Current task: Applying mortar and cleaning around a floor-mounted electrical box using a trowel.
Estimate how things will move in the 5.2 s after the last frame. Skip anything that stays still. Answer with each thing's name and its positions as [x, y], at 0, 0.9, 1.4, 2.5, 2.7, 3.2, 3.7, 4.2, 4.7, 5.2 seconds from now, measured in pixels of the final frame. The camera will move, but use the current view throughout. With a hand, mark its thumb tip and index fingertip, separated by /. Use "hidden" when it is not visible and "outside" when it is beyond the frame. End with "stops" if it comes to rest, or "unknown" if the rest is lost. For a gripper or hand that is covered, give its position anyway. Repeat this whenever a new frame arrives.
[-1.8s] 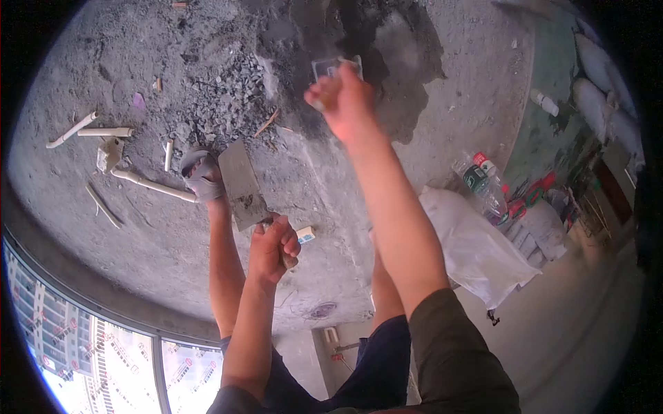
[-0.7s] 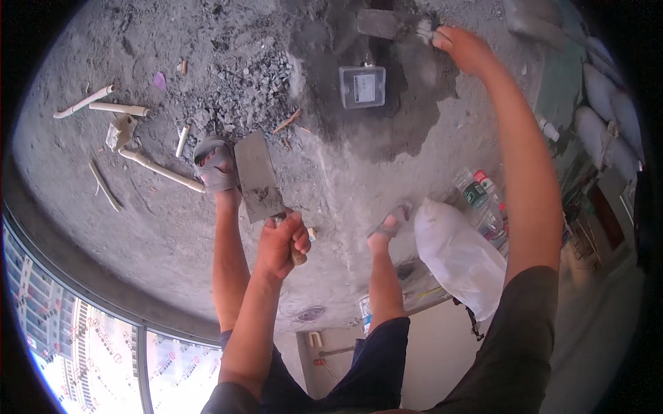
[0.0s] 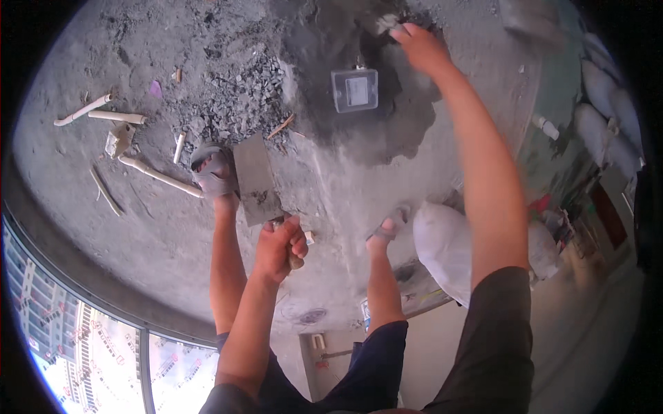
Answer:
wide rectangular plastering trowel: [257, 188] [262, 190] [262, 191] [272, 190] [261, 181] [270, 256] [398, 308] [408, 316] [384, 301] [386, 298]
narrow bricklaying trowel: [367, 21] [401, 63] [404, 78] [423, 130] [414, 182] [377, 317] [375, 306] [376, 310] [393, 268] [395, 268]
left hand: [298, 219]/[291, 228] [298, 217]/[293, 225] [297, 218]/[291, 227] [301, 222]/[295, 230] [284, 217]/[277, 227] [269, 279]/[260, 287] [380, 324]/[378, 329] [397, 328]/[396, 332] [374, 313]/[374, 316] [377, 311]/[377, 312]
right hand: [397, 34]/[402, 31] [424, 87]/[426, 93] [424, 100]/[423, 105] [426, 168]/[425, 166] [416, 221]/[417, 214] [373, 325]/[365, 324] [365, 314]/[363, 312] [369, 316]/[367, 315] [385, 272]/[387, 270] [386, 276]/[390, 273]

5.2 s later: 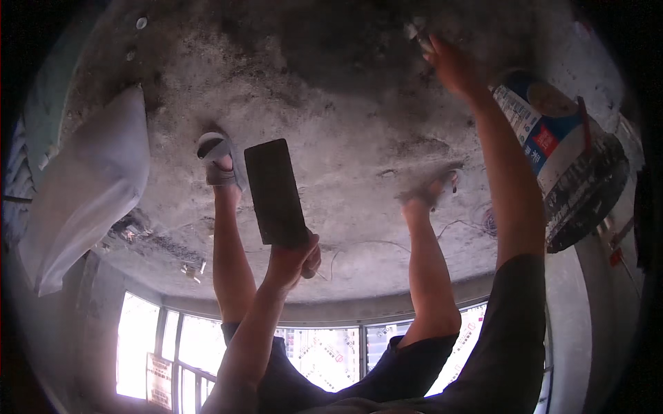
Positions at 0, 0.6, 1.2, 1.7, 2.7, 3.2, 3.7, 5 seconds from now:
wide rectangular plastering trowel: [278, 201] [270, 196] [241, 195] [248, 192] [250, 163] [282, 64] [289, 63] [386, 145]
narrow bricklaying trowel: [408, 21] [394, 60] [358, 53] [412, 42] [369, 49] [359, 51] [340, 53] [419, 124]
left hand: [318, 237]/[308, 247] [308, 235]/[298, 242] [280, 228]/[273, 236] [287, 228]/[278, 237] [279, 190]/[278, 201] [290, 78]/[278, 76] [290, 79]/[277, 72] [372, 172]/[361, 172]
right hand: [429, 57]/[427, 37] [389, 99]/[399, 86] [351, 94]/[360, 86] [406, 81]/[405, 76] [367, 85]/[377, 75] [352, 88]/[363, 84] [326, 92]/[338, 84] [424, 195]/[437, 173]

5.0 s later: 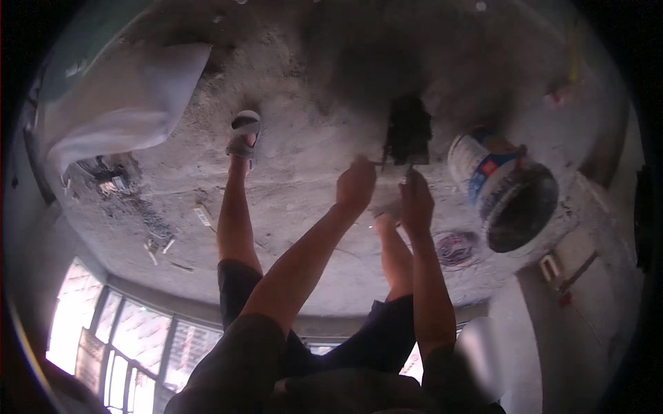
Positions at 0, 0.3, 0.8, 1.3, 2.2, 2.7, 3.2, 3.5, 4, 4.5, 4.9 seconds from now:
wide rectangular plastering trowel: [383, 151] [300, 151] [108, 218] [92, 230] [132, 233] [131, 216] [133, 216] [133, 214] [134, 211] stops
narrow bricklaying trowel: [408, 141] [313, 123] [86, 215] [81, 223] [97, 185] [109, 173] [107, 175] [109, 172] [114, 168] [112, 159] [108, 169]
left hand: [370, 166]/[362, 165] [298, 178]/[291, 180] [119, 233]/[123, 235] [97, 237]/[101, 239] [134, 237]/[138, 237] [135, 214]/[138, 215] [137, 215]/[141, 215] stops
right hand: [403, 185]/[413, 173] [339, 195]/[353, 169] [96, 235]/[91, 218] [82, 229]/[82, 217] [98, 185]/[99, 179] [112, 166]/[109, 166] [111, 167]/[108, 170] [111, 165]/[108, 165] [112, 163]/[110, 160] [113, 156]/[114, 151] [109, 166]/[111, 163]

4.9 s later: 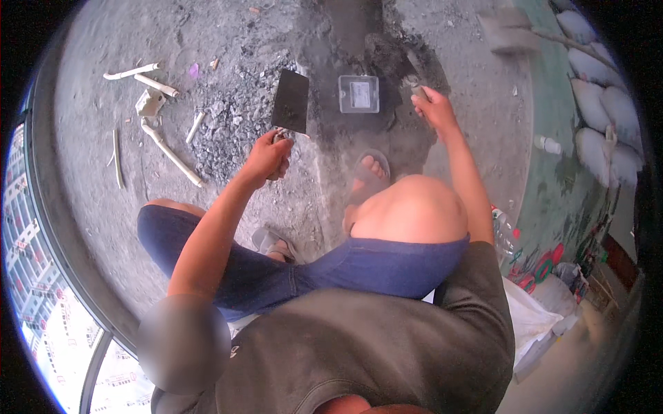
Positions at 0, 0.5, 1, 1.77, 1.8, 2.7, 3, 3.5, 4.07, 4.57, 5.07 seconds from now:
wide rectangular plastering trowel: [290, 108] [279, 107] [278, 109] [332, 71] [337, 71] [332, 73] [325, 72] [308, 107] [320, 113] stops
narrow bricklaying trowel: [401, 73] [376, 51] [384, 58] [382, 65] [383, 65] [374, 73] [376, 69] [360, 94] [358, 104] [358, 115] [355, 110]
left hand: [291, 141]/[287, 146] [284, 140]/[280, 146] [282, 142]/[279, 147] [323, 102]/[311, 101] [326, 100]/[313, 97] [318, 97]/[307, 95] [314, 100]/[302, 99] [307, 135]/[296, 134] [325, 148]/[314, 145] [340, 149]/[329, 148] [338, 145]/[327, 145]
right hand: [413, 98]/[413, 98] [400, 73]/[396, 56] [406, 77]/[405, 65] [402, 83]/[403, 87] [402, 84]/[403, 87] [394, 92]/[395, 94] [398, 90]/[395, 89] [378, 128]/[377, 126] [364, 146]/[366, 136] [361, 156]/[362, 144] [358, 150]/[360, 142]

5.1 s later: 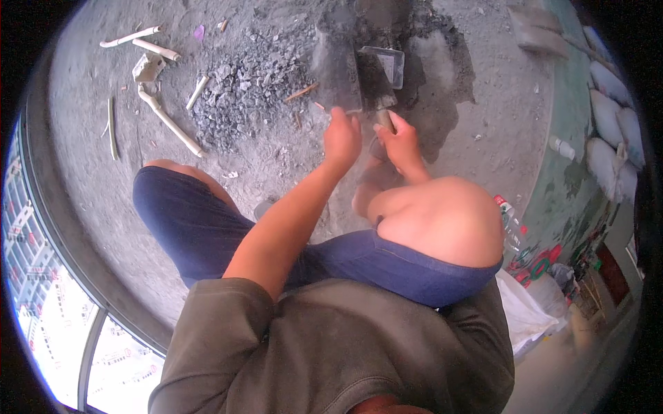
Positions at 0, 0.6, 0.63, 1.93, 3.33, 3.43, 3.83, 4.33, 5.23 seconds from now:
wide rectangular plastering trowel: [341, 83] [340, 80] [340, 80] [389, 98] [410, 91] [408, 91] [409, 91] [394, 93] [361, 149]
narrow bricklaying trowel: [376, 84] [376, 84] [377, 84] [425, 99] [422, 98] [423, 98] [424, 96] [437, 105] [400, 107]
left hand: [355, 118]/[342, 117] [358, 116]/[346, 115] [358, 115]/[346, 115] [389, 122]/[376, 117] [405, 112]/[390, 110] [402, 112]/[388, 110] [403, 112]/[389, 109] [395, 116]/[381, 112] [356, 182]/[352, 193]
right hand: [376, 126]/[379, 117] [378, 126]/[383, 114] [378, 126]/[383, 114] [415, 130]/[423, 122] [409, 124]/[413, 119] [410, 124]/[409, 119] [412, 127]/[411, 120] [428, 139]/[429, 131] [420, 146]/[414, 134]

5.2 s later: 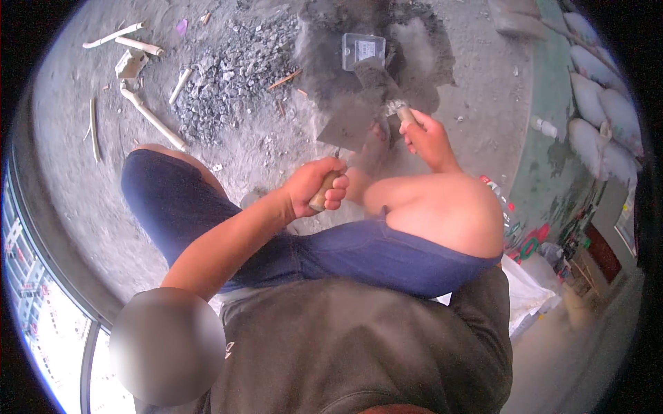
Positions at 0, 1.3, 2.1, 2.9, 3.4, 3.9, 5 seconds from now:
wide rectangular plastering trowel: [347, 129] [361, 116] [330, 97] [325, 110] [327, 109] [327, 106] [248, 102]
narrow bricklaying trowel: [383, 89] [396, 108] [396, 99] [383, 91] [379, 86] [405, 95] [337, 85]
left hand: [344, 162]/[341, 173] [364, 119]/[362, 131] [330, 109]/[324, 123] [317, 133]/[314, 145] [320, 133]/[317, 145] [318, 130]/[318, 142] [246, 137]/[250, 149]
right hand: [405, 125]/[399, 115] [427, 124]/[422, 125] [419, 132]/[420, 115] [414, 105]/[412, 93] [408, 99]/[405, 86] [433, 109]/[432, 100] [334, 118]/[346, 101]

